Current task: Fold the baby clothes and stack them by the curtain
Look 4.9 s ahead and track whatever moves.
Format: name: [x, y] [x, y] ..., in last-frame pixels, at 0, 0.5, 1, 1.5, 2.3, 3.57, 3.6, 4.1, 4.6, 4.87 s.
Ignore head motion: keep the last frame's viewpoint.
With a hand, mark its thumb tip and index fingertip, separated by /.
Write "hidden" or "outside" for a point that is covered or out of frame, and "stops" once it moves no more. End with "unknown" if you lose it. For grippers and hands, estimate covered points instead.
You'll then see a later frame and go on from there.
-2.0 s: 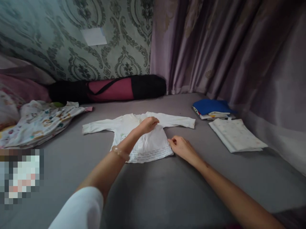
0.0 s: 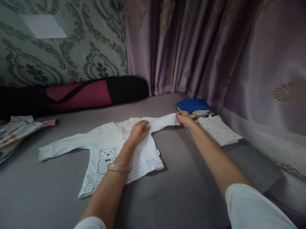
left hand: [149, 127]/[150, 123] [144, 125]/[145, 121] [145, 125]/[143, 120] [146, 124]/[141, 119] [145, 125]/[143, 120] [152, 129]/[153, 124] [152, 129]/[153, 124] [153, 130]/[152, 124] [145, 126]/[146, 120] [146, 126]/[144, 119]
right hand: [176, 114]/[174, 116] [178, 113]/[177, 113] [173, 116]/[176, 118] [174, 116]/[177, 115] [174, 116]/[175, 115] [153, 157]/[162, 165] [153, 158]/[162, 165] [154, 166]/[164, 173] [147, 125]/[144, 121] [149, 127]/[154, 120]

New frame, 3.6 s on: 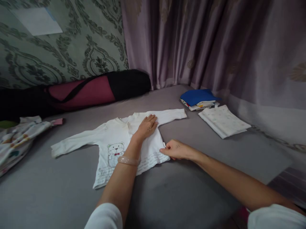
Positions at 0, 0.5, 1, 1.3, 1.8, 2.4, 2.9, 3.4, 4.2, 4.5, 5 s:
white baby shirt with bear print: [129, 146] [129, 147] [129, 145] [129, 145] [129, 145] [133, 143] [131, 141] [129, 143] [132, 140] [133, 141] [130, 142]
left hand: [157, 123]/[157, 118] [158, 124]/[157, 118] [149, 120]/[150, 114] [150, 120]/[148, 113] [153, 119]/[149, 114] [54, 144]/[55, 144] [52, 143]/[52, 147] [42, 151]/[45, 153] [68, 139]/[68, 140] [72, 144]/[70, 144] [65, 139]/[65, 137]
right hand: [160, 151]/[170, 157] [162, 158]/[173, 164] [151, 119]/[149, 115] [154, 121]/[158, 114] [169, 118]/[173, 112] [136, 116]/[133, 115] [107, 128]/[106, 126] [100, 132]/[104, 125] stops

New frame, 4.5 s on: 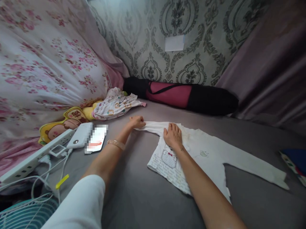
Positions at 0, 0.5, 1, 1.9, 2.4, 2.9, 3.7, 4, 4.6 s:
left hand: [145, 124]/[143, 123] [144, 119]/[144, 117] [140, 119]/[139, 116] [153, 127]/[149, 121] [183, 134]/[183, 127] [182, 133]/[181, 126] [164, 127]/[161, 120] [153, 126]/[151, 120] [151, 125]/[148, 120]

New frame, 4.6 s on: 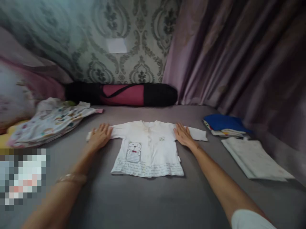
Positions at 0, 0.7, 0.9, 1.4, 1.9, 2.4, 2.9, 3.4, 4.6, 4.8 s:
left hand: [112, 129]/[109, 125] [104, 132]/[103, 127] [123, 135]/[122, 128] [147, 149]/[147, 138] [146, 157]/[147, 146] [140, 170]/[141, 154] [136, 150]/[137, 148] [156, 131]/[158, 128] [173, 132]/[173, 127] [165, 128]/[169, 126]
right hand: [177, 130]/[178, 124] [196, 133]/[197, 129] [180, 135]/[180, 128] [158, 149]/[154, 140] [155, 159]/[149, 149] [157, 182]/[148, 167] [172, 157]/[165, 147] [205, 133]/[205, 131] [183, 110]/[184, 109] [171, 111]/[173, 110]

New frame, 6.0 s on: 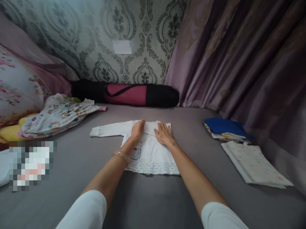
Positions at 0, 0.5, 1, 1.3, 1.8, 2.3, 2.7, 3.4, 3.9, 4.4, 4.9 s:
white baby shirt with bear print: [151, 146] [152, 146] [151, 147] [151, 147] [151, 147] [151, 147] [152, 146] [150, 143] [149, 144] [144, 146] [149, 146]
left hand: [144, 124]/[146, 122] [143, 125]/[143, 125] [142, 123]/[144, 122] [159, 131]/[157, 126] [147, 131]/[147, 126] [104, 127]/[101, 125] [95, 131]/[90, 133] [96, 127]/[93, 125] [93, 125]/[90, 125] [116, 116]/[113, 116] [145, 126]/[146, 123]
right hand: [155, 130]/[159, 124] [159, 129]/[163, 124] [162, 130]/[167, 124] [162, 130]/[167, 124] [162, 129]/[167, 124] [162, 129]/[167, 124] [162, 128]/[167, 124] [125, 129]/[128, 123] [125, 130]/[128, 124] [148, 117]/[144, 118] [152, 119]/[145, 125]

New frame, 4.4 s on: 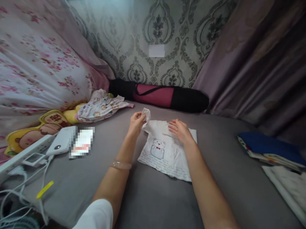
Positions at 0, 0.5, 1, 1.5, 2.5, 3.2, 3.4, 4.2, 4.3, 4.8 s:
left hand: [147, 114]/[143, 114] [173, 128]/[174, 125] [152, 122]/[153, 119] [158, 129]/[160, 123] [158, 127]/[159, 122] [163, 131]/[162, 125] [163, 131]/[161, 125] [163, 130]/[162, 125] [166, 129]/[164, 123] [156, 143]/[155, 133]
right hand: [176, 120]/[171, 121] [179, 123]/[171, 127] [176, 128]/[174, 127] [182, 130]/[182, 127] [183, 133]/[183, 127] [165, 133]/[165, 126] [165, 132]/[168, 127] [181, 137]/[182, 130] [182, 135]/[183, 128] [195, 155]/[192, 144]

